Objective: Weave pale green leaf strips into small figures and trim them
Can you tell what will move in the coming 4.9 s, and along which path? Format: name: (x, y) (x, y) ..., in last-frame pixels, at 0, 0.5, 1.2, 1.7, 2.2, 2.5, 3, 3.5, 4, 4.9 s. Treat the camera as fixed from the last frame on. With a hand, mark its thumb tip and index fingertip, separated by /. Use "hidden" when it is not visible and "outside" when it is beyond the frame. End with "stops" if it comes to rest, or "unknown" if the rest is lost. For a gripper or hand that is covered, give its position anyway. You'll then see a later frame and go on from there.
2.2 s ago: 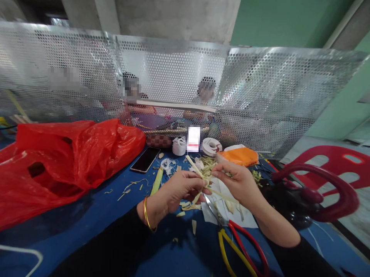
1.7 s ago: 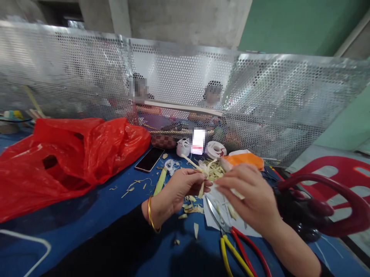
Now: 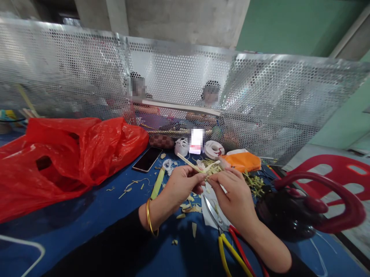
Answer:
pale green woven leaf strips: (204, 175) (203, 171) (209, 182) (208, 190) (206, 190) (208, 189) (216, 192) (209, 183) (208, 187) (205, 166)
left hand: (210, 173)/(207, 178) (209, 171)/(205, 174) (213, 186)/(215, 190) (216, 196)/(215, 199) (217, 204)/(212, 210) (220, 206)/(213, 213) (222, 195)/(219, 205) (217, 183)/(214, 192) (218, 197)/(216, 203) (210, 170)/(211, 165)
right hand: (211, 179)/(210, 187) (210, 178)/(209, 186) (211, 175)/(210, 178) (217, 170)/(217, 161) (206, 185)/(208, 190) (209, 182)/(212, 188) (215, 173)/(212, 174) (212, 173)/(209, 179) (210, 176)/(209, 168) (215, 179)/(212, 181)

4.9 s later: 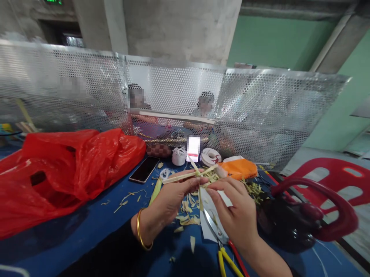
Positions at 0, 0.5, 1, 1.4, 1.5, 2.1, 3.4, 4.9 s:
pale green woven leaf strips: (201, 175) (202, 177) (201, 178) (202, 178) (202, 179) (201, 182) (210, 204) (205, 194)
left hand: (206, 180)/(206, 174) (208, 182)/(206, 175) (206, 181)/(204, 174) (204, 180)/(206, 180) (205, 179)/(206, 183) (205, 181)/(203, 189) (219, 218)/(219, 229) (210, 188)/(204, 203)
right hand: (211, 189)/(208, 191) (204, 193)/(205, 202) (203, 195)/(203, 202) (213, 185)/(212, 182) (210, 186)/(207, 186) (209, 184)/(208, 191) (208, 203)/(207, 205) (208, 191)/(205, 193)

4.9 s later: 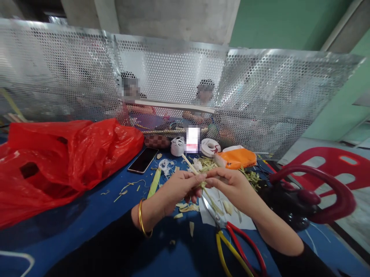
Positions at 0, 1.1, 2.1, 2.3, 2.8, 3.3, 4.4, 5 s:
pale green woven leaf strips: (203, 183) (201, 179) (202, 185) (200, 182) (204, 182) (197, 166) (202, 185) (199, 176)
left hand: (208, 176)/(202, 191) (208, 191)/(208, 201) (206, 199)/(209, 207) (209, 200)/(209, 207) (210, 179)/(206, 188) (201, 170)/(202, 170) (211, 200)/(208, 212) (202, 177)/(201, 185)
right hand: (206, 180)/(203, 181) (205, 179)/(200, 173) (203, 182)/(206, 191) (202, 181)/(205, 190) (210, 176)/(210, 183) (221, 164)/(216, 164) (202, 184)/(204, 185) (205, 181)/(201, 182)

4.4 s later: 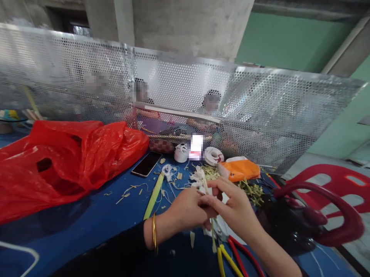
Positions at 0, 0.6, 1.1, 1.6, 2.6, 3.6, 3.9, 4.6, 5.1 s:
pale green woven leaf strips: (206, 194) (205, 184) (206, 182) (204, 180) (208, 180) (207, 185) stops
left hand: (215, 210)/(212, 222) (208, 185)/(207, 193) (211, 188)/(207, 194) (210, 179)/(208, 184) (213, 185)/(213, 185) (212, 194)/(215, 201) (216, 193)/(220, 196) (206, 185)/(208, 188) (214, 189)/(213, 189)
right hand: (207, 192)/(208, 194) (210, 190)/(207, 191) (213, 188)/(208, 186) (209, 196)/(199, 192) (211, 182)/(215, 192) (213, 184)/(211, 188) (213, 183)/(215, 189) (217, 182)/(214, 185) (216, 179)/(210, 180)

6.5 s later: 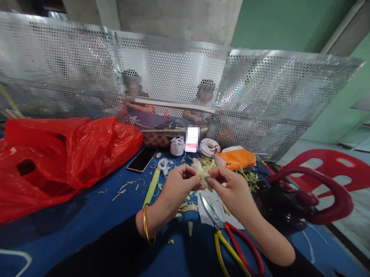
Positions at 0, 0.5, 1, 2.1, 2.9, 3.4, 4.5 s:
pale green woven leaf strips: (203, 176) (202, 178) (202, 176) (204, 179) (203, 179) (205, 179) (194, 245)
left hand: (204, 179)/(198, 176) (205, 181)/(198, 178) (206, 182)/(199, 179) (206, 184)/(200, 181) (205, 187)/(202, 183) (210, 188)/(204, 183) (192, 260)/(190, 234)
right hand: (208, 178)/(209, 181) (210, 177)/(201, 178) (207, 178)/(207, 181) (202, 181)/(203, 180) (205, 178)/(203, 179) (208, 178)/(206, 180) (188, 211)/(194, 224)

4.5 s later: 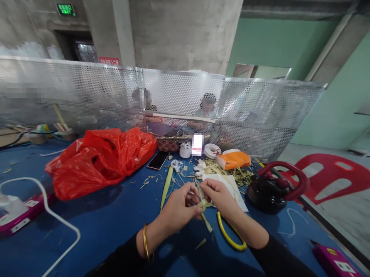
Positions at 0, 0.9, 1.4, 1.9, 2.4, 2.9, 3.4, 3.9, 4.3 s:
pale green woven leaf strips: (203, 204) (210, 185) (201, 173) (199, 171) (198, 169) (195, 171) (196, 170) stops
left hand: (202, 211)/(200, 198) (209, 194)/(214, 189) (203, 178)/(206, 172) (202, 175)/(203, 171) (199, 173)/(206, 169) (199, 174)/(200, 169) (198, 169)/(199, 165) stops
right hand: (198, 185)/(203, 194) (202, 167)/(205, 175) (206, 168)/(206, 172) (209, 168)/(207, 167) (198, 182)/(190, 180) (197, 189)/(191, 191) (202, 175)/(199, 171) (202, 172)/(199, 177) (203, 172)/(201, 178)

